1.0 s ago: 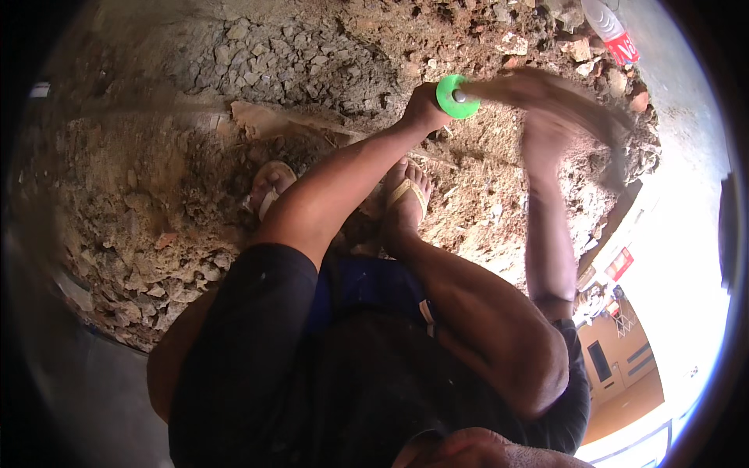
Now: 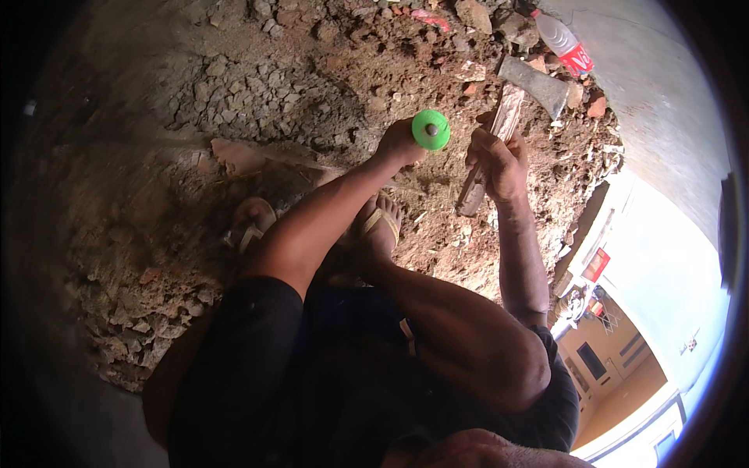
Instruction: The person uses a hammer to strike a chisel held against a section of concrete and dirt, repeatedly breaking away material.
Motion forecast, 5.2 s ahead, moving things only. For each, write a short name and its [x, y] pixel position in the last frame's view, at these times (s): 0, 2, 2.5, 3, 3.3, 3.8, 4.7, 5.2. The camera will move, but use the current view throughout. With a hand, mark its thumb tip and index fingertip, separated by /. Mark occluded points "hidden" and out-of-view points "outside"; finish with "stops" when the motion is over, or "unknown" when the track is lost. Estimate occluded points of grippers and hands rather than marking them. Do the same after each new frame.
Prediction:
chisel with green hand guard: [428, 130] [428, 150] [423, 140] [428, 142] [428, 148] [429, 194] [430, 153] [441, 179]
wooden-handled hatchet hammer: [506, 123] [558, 208] [554, 206] [663, 213] [511, 152] [569, 181] [481, 181] [474, 185]
left hand: [431, 140]/[425, 133] [428, 156]/[425, 144] [425, 149]/[421, 139] [427, 148]/[422, 140] [438, 158]/[429, 149] [437, 195]/[435, 186] [428, 162]/[425, 151] [436, 181]/[431, 178]
right hand: [484, 133]/[478, 125] [503, 182]/[498, 180] [510, 182]/[517, 174] [653, 195]/[648, 165] [508, 146]/[509, 134] [555, 162]/[563, 139] [470, 196]/[468, 186] [471, 207]/[471, 193]

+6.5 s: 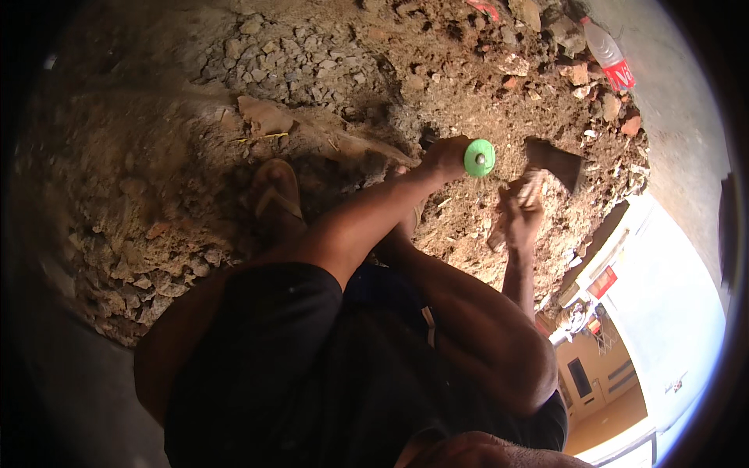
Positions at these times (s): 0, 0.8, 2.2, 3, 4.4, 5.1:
wooden-handled hatchet hammer: [530, 187] [515, 181] [493, 191] [499, 188] [522, 179] [593, 147]
left hand: [473, 158]/[471, 152] [477, 165]/[476, 159] [473, 168]/[473, 162] [478, 172]/[477, 163] [475, 170]/[475, 168] [449, 180]/[462, 158]
right hand: [508, 192]/[510, 186] [481, 177]/[491, 184] [477, 200]/[483, 200] [510, 204]/[517, 198] [514, 204]/[524, 179] [550, 169]/[564, 145]

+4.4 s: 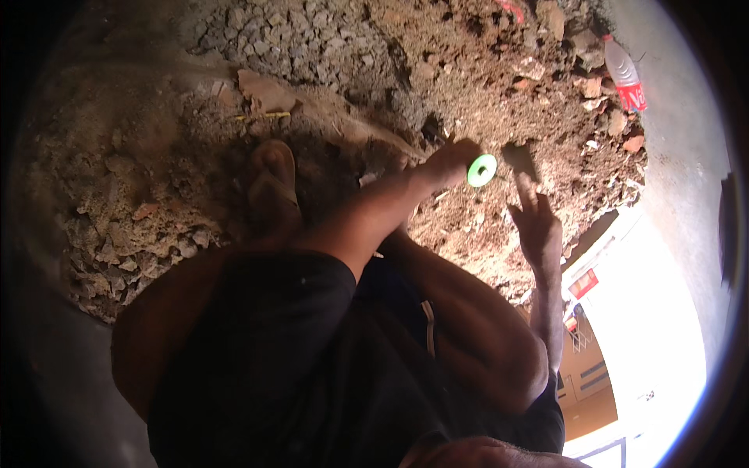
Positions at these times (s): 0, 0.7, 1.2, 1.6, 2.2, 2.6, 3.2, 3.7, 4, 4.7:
chisel with green hand guard: [479, 170] [480, 169] [481, 169] [480, 168] [482, 176] [479, 171] [475, 174] [452, 168] [447, 159] [436, 96]
wooden-handled hatchet hammer: [525, 187] [609, 181] [578, 170] [534, 165] [510, 195] [637, 266] [535, 216] [537, 217] [525, 217] [515, 203]
left hand: [477, 169]/[477, 167] [450, 175]/[465, 154] [444, 182]/[469, 156] [441, 182]/[470, 157] [440, 182]/[473, 162] [460, 169]/[473, 156] [468, 175]/[470, 171] [451, 173]/[454, 163] [449, 163]/[460, 147] [454, 112]/[454, 105]
right hand: [515, 210]/[528, 188] [566, 193]/[581, 171] [536, 177]/[550, 168] [518, 191]/[527, 181] [518, 214]/[525, 211] [638, 252]/[648, 242] [529, 202]/[533, 199] [527, 205]/[532, 201] [513, 204]/[519, 200] [506, 193]/[509, 188]

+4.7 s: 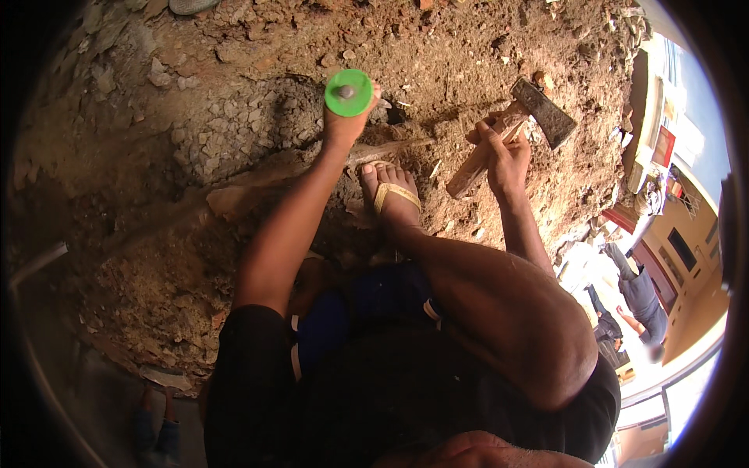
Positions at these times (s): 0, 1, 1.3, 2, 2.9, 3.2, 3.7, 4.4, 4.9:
chisel with green hand guard: [349, 94] [432, 129] [353, 143] [409, 159] [461, 106] [464, 106] [445, 94] [359, 105] [458, 150]
wooden-handled hatchet hammer: [503, 131] [504, 134] [491, 139] [488, 150] [504, 139] [506, 143] [468, 101] [446, 136] [489, 148]
left hand: [376, 91]/[371, 86] [445, 127]/[440, 119] [358, 150]/[357, 123] [420, 167]/[420, 149] [454, 92]/[449, 100] [448, 97]/[450, 107] [448, 99]/[442, 95] [365, 113]/[358, 103] [461, 156]/[458, 146]
right hand: [485, 129]/[489, 119] [492, 120]/[492, 116] [477, 132]/[478, 124] [475, 141]/[476, 135] [491, 127]/[492, 125] [491, 129]/[492, 127] [434, 103]/[456, 92] [418, 135]/[431, 124] [479, 129]/[482, 126]

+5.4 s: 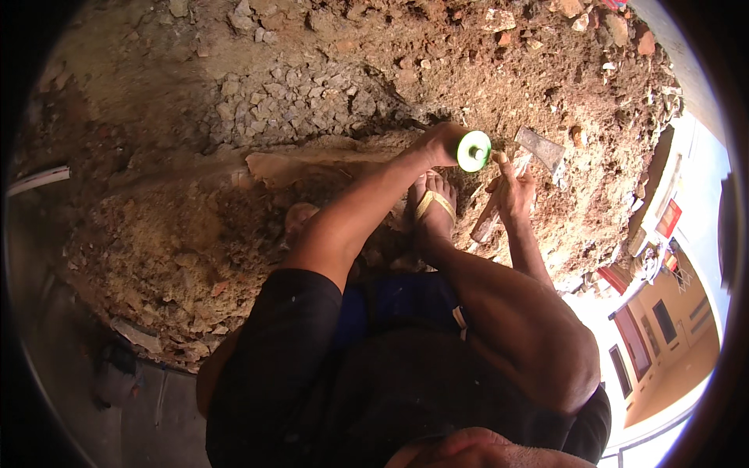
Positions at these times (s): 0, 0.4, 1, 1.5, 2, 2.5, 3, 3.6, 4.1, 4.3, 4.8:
chisel with green hand guard: [472, 151] [368, 114] [445, 141] [303, 79] [409, 106] [352, 86] [459, 151] [395, 116] [450, 145] [407, 108] [384, 125]
wooden-handled hatchet hammer: [513, 175] [511, 184] [512, 188] [513, 188] [507, 189] [505, 183] [500, 192] [512, 185] [515, 200] [515, 197] [519, 182]
left hand: [473, 156]/[471, 145] [374, 119]/[378, 108] [449, 151]/[455, 138] [340, 75]/[340, 68] [429, 114]/[433, 105] [381, 93]/[385, 89] [456, 156]/[454, 152] [412, 133]/[414, 114] [458, 145]/[459, 144] [410, 119]/[414, 109] [398, 136]/[407, 122]
right hand: [502, 156]/[499, 159] [502, 166]/[498, 166] [505, 170]/[499, 172] [505, 173]/[499, 175] [496, 176]/[491, 181] [494, 172]/[489, 180] [487, 182]/[485, 187] [500, 172]/[495, 181] [503, 185]/[498, 193] [504, 185]/[499, 191] [512, 169]/[509, 177]

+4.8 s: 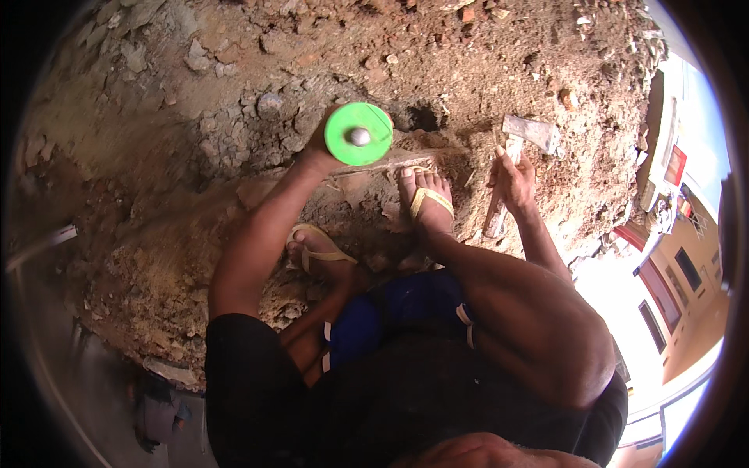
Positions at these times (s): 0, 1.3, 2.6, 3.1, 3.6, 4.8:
chisel with green hand guard: [358, 133] [293, 132] [318, 127] [355, 105] [410, 85] [435, 65]
wooden-handled hatchet hammer: [510, 161] [509, 60] [625, 136] [515, 71] [505, 115] [494, 94]
left hand: [375, 141]/[380, 126] [328, 110]/[323, 109] [358, 114]/[346, 104] [391, 97]/[374, 81] [428, 87]/[416, 68] [447, 71]/[430, 54]
right hand: [501, 149]/[500, 157] [479, 58]/[480, 48] [589, 84]/[602, 76] [490, 73]/[493, 58] [487, 126]/[491, 93] [483, 116]/[490, 110]

